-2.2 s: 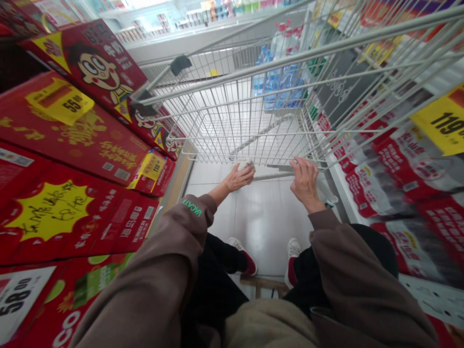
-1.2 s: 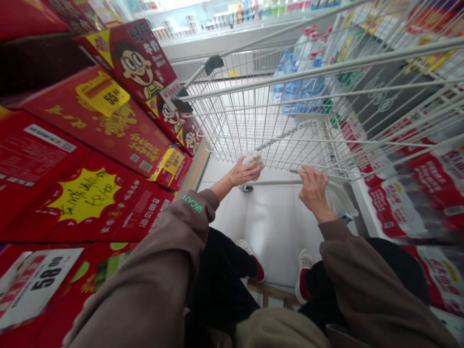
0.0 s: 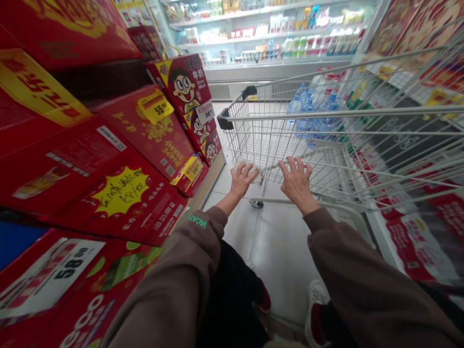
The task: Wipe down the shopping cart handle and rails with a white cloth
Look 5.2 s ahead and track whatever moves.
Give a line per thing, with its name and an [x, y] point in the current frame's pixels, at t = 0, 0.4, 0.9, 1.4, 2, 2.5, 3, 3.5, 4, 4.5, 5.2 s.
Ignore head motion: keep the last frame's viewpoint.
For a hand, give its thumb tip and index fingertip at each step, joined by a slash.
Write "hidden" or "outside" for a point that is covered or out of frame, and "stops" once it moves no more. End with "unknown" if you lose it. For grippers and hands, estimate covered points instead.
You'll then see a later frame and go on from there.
white cloth: [246, 171] [232, 179] [216, 168] [198, 138] [192, 152] [198, 162] [195, 166] [199, 182] [189, 195] [210, 195] [223, 196]
metal wire shopping cart: [323, 137] [322, 142] [328, 148] [341, 157] [337, 157] [331, 152] [335, 143] [332, 148] [332, 141] [321, 141] [327, 137]
left hand: [249, 177]/[255, 174] [230, 183]/[240, 178] [218, 174]/[225, 167] [197, 149]/[195, 127] [196, 166]/[191, 148] [199, 171]/[196, 153] [201, 178]/[193, 158] [203, 191]/[193, 178] [192, 200]/[177, 187] [210, 205]/[203, 182] [218, 208]/[214, 186]
right hand: [288, 178]/[280, 163] [290, 186]/[284, 176] [285, 191]/[278, 184] [282, 198]/[275, 195] [283, 199]/[276, 198] [283, 200]/[276, 199] [258, 183]/[245, 165] [228, 156]/[235, 155] [227, 163]/[240, 166] [240, 159]/[256, 162] [248, 160]/[259, 161]

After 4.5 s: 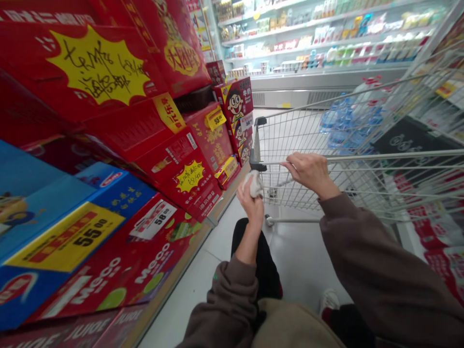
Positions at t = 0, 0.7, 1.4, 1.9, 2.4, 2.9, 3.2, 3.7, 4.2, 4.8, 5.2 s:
white cloth: [254, 185] [261, 188] [253, 191] [257, 193] [263, 200] [260, 205] [264, 203] [276, 216] [251, 200] [259, 191] [253, 168]
metal wire shopping cart: [344, 158] [350, 155] [347, 157] [345, 158] [344, 156] [344, 155] [346, 155] [347, 156] [347, 154] [347, 151] [349, 148]
left hand: [253, 192]/[252, 175] [256, 196]/[255, 180] [255, 202]/[257, 185] [253, 202]/[257, 187] [259, 210]/[266, 194] [257, 210]/[262, 198] [261, 213]/[264, 197] [273, 222]/[279, 208] [255, 204]/[247, 196] [261, 198]/[256, 186] [253, 178]/[254, 163]
right hand: [282, 163]/[291, 166] [287, 164]/[294, 166] [288, 165]/[294, 166] [289, 164]/[294, 165] [288, 164]/[294, 166] [289, 164]/[294, 166] [289, 164]/[294, 166] [290, 165]/[290, 164] [291, 165]/[290, 164] [297, 162]/[297, 167] [305, 160]/[303, 168]

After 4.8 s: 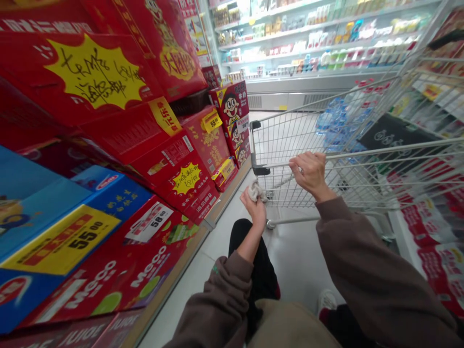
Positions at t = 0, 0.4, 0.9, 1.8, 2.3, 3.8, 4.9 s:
white cloth: [254, 192] [246, 169] [280, 189] [273, 166] [304, 186] [311, 185] [303, 177]
metal wire shopping cart: [336, 153] [337, 150] [352, 151] [354, 147] [361, 140] [368, 148] [360, 151]
left hand: [256, 200]/[251, 188] [247, 180]/[247, 165] [269, 189]/[289, 183] [268, 178]/[276, 163] [297, 201]/[313, 179] [300, 195]/[317, 179] [286, 183]/[303, 168]
right hand: [289, 163]/[289, 168] [297, 161]/[295, 169] [312, 162]/[311, 174] [354, 170]/[350, 179] [330, 210]/[316, 199] [360, 213]/[335, 200] [342, 213]/[347, 200]

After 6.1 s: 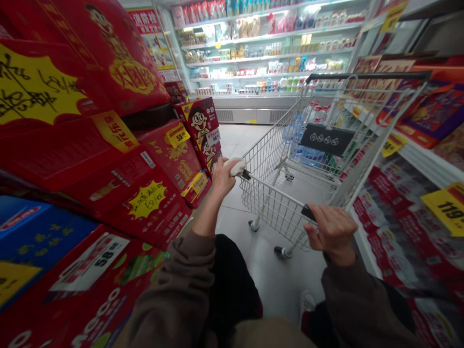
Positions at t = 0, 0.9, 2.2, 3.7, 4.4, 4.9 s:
white cloth: [235, 168] [234, 190] [240, 191] [247, 197] [266, 192] [273, 199]
left hand: [232, 177]/[240, 163] [234, 197]/[230, 182] [240, 197]/[240, 183] [248, 202]/[249, 186] [267, 196]/[267, 186] [275, 203]/[278, 197]
right hand: [306, 226]/[308, 207] [305, 224]/[309, 205] [310, 225]/[313, 207] [311, 226]/[314, 208] [290, 205]/[283, 191] unknown

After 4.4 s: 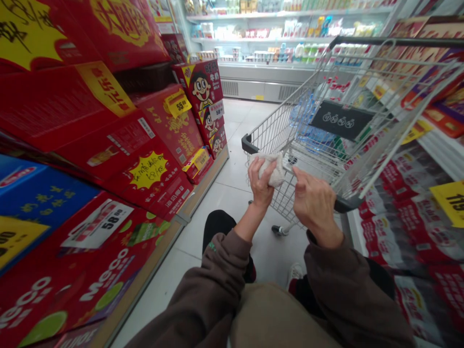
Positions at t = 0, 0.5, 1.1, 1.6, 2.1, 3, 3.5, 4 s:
white cloth: [272, 169] [278, 177] [280, 185] [288, 178] [312, 182] [351, 179] [352, 190] [333, 204]
metal wire shopping cart: [320, 140] [319, 142] [318, 144] [325, 136] [335, 126] [342, 128] [347, 129] [349, 131]
left hand: [273, 173]/[274, 163] [279, 181]/[284, 175] [285, 187]/[288, 182] [285, 180]/[293, 174] [310, 187]/[324, 184] [355, 185]/[364, 182] [357, 199]/[368, 198] [342, 206]/[349, 208]

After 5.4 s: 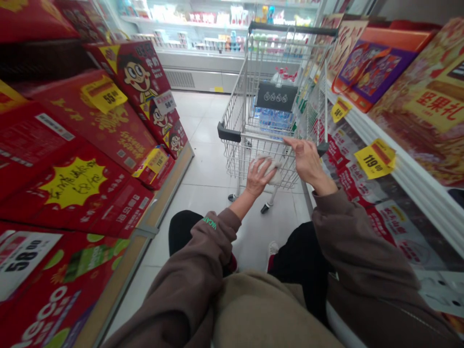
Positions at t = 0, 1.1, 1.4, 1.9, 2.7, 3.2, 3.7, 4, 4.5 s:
white cloth: [268, 171] [238, 169] [233, 158] [226, 163] [227, 161] [235, 168] [245, 168] [255, 173] [260, 173]
metal wire shopping cart: [276, 111] [267, 112] [263, 110] [261, 112] [260, 111] [260, 112] [266, 112] [271, 113] [276, 117]
left hand: [270, 172]/[276, 170] [241, 170]/[245, 167] [235, 162]/[238, 158] [230, 163]/[231, 159] [229, 167]/[231, 164] [235, 170]/[238, 167] [247, 171]/[250, 170] [255, 174]/[258, 172] [263, 176]/[266, 172]
right hand: [299, 144]/[280, 140] [265, 153]/[263, 135] [256, 154]/[252, 137] [250, 154]/[250, 137] [251, 153]/[251, 137] [254, 151]/[253, 135] [256, 152]/[253, 138] [259, 151]/[254, 139] [295, 136]/[283, 126]

